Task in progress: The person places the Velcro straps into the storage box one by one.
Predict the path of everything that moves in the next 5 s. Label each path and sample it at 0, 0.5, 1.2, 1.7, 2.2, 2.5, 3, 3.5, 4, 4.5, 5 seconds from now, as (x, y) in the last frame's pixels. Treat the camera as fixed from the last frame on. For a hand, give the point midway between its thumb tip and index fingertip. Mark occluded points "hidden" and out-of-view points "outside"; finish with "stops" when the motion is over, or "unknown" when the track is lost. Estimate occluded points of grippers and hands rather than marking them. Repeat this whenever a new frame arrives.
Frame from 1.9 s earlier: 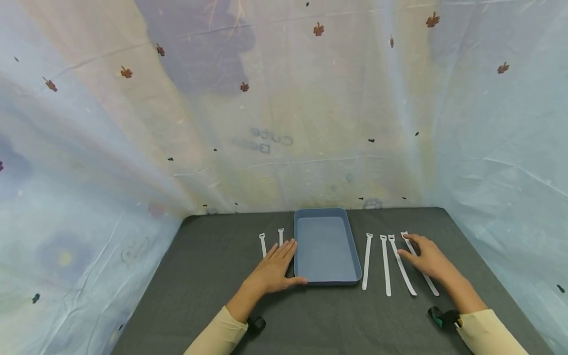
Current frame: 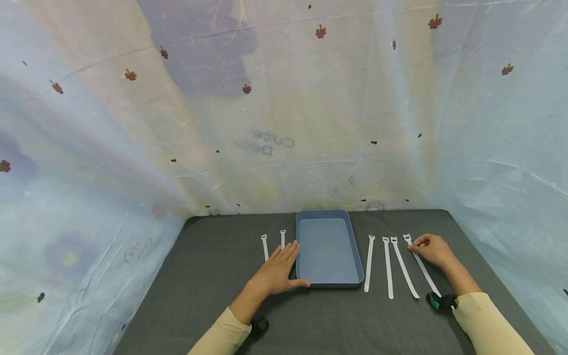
white Velcro strap: (423, 267) (422, 267) (421, 265) (414, 257) (401, 257) (390, 255) (372, 249) (353, 250) (333, 247) (319, 245) (311, 248)
right hand: (412, 247) (412, 249) (409, 245) (401, 236) (389, 231) (381, 230) (368, 227) (349, 226) (330, 224) (317, 224) (308, 228)

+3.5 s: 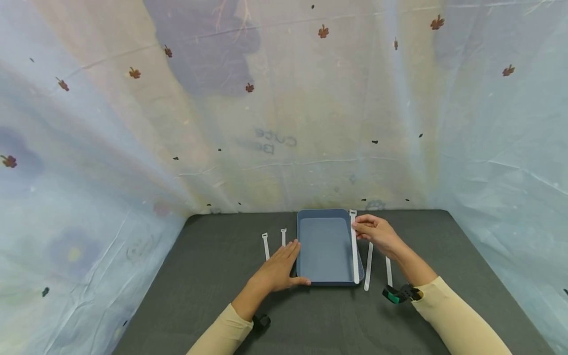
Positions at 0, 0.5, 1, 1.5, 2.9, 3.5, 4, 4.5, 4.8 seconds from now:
white Velcro strap: (355, 248) (335, 244) (321, 243) (313, 246) (305, 248) stops
right hand: (350, 225) (331, 223) (318, 223) (309, 227) (302, 233) (303, 234) (305, 233) (314, 228) (325, 226)

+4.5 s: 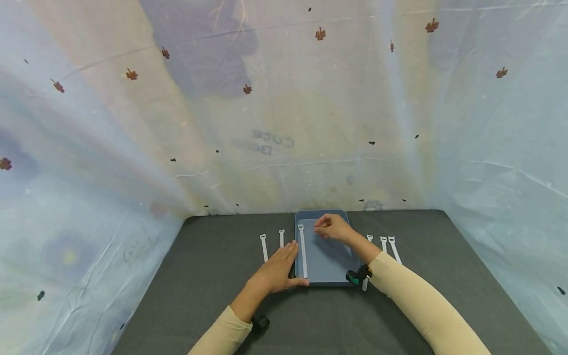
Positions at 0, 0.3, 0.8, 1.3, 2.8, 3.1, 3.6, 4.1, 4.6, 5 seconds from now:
right hand: (312, 229) (323, 227) (342, 227) (361, 233) (394, 250) (394, 251) (394, 255) (395, 256) (395, 252) (392, 247)

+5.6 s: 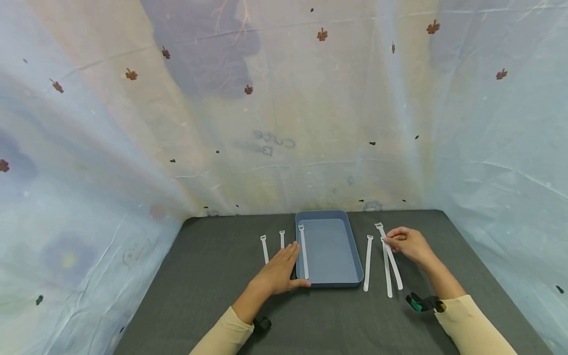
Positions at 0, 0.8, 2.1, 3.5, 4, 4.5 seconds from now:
white Velcro strap: (391, 256) (370, 251) (337, 248) (319, 246) stops
right hand: (383, 241) (362, 234) (330, 228) (313, 231) (311, 233) (310, 235)

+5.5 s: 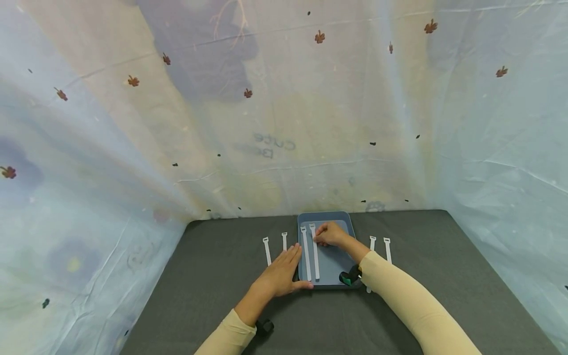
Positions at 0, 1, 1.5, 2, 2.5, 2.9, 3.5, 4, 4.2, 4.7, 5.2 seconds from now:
right hand: (312, 240) (313, 239) (315, 240) (320, 236) (331, 235) (347, 236) (368, 237) (379, 239) (382, 240) (388, 241) (389, 244)

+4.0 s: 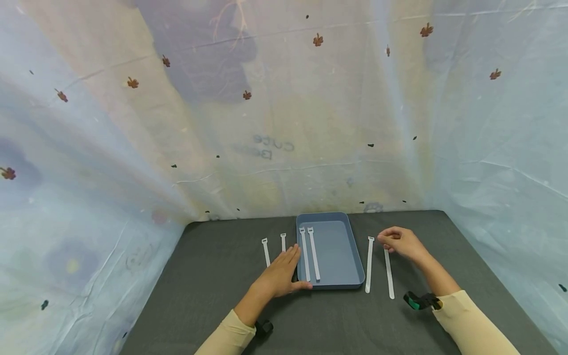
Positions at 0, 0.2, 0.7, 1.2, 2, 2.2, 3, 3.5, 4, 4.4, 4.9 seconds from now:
white Velcro strap: (389, 268) (389, 268) (389, 268) (389, 268) (394, 268) (396, 269) (404, 268) (408, 266) (407, 264) (406, 263) (393, 264)
right hand: (377, 239) (381, 240) (386, 242) (387, 244) (386, 244) (386, 244) (385, 246) (384, 244) (383, 242) (379, 239) (368, 234)

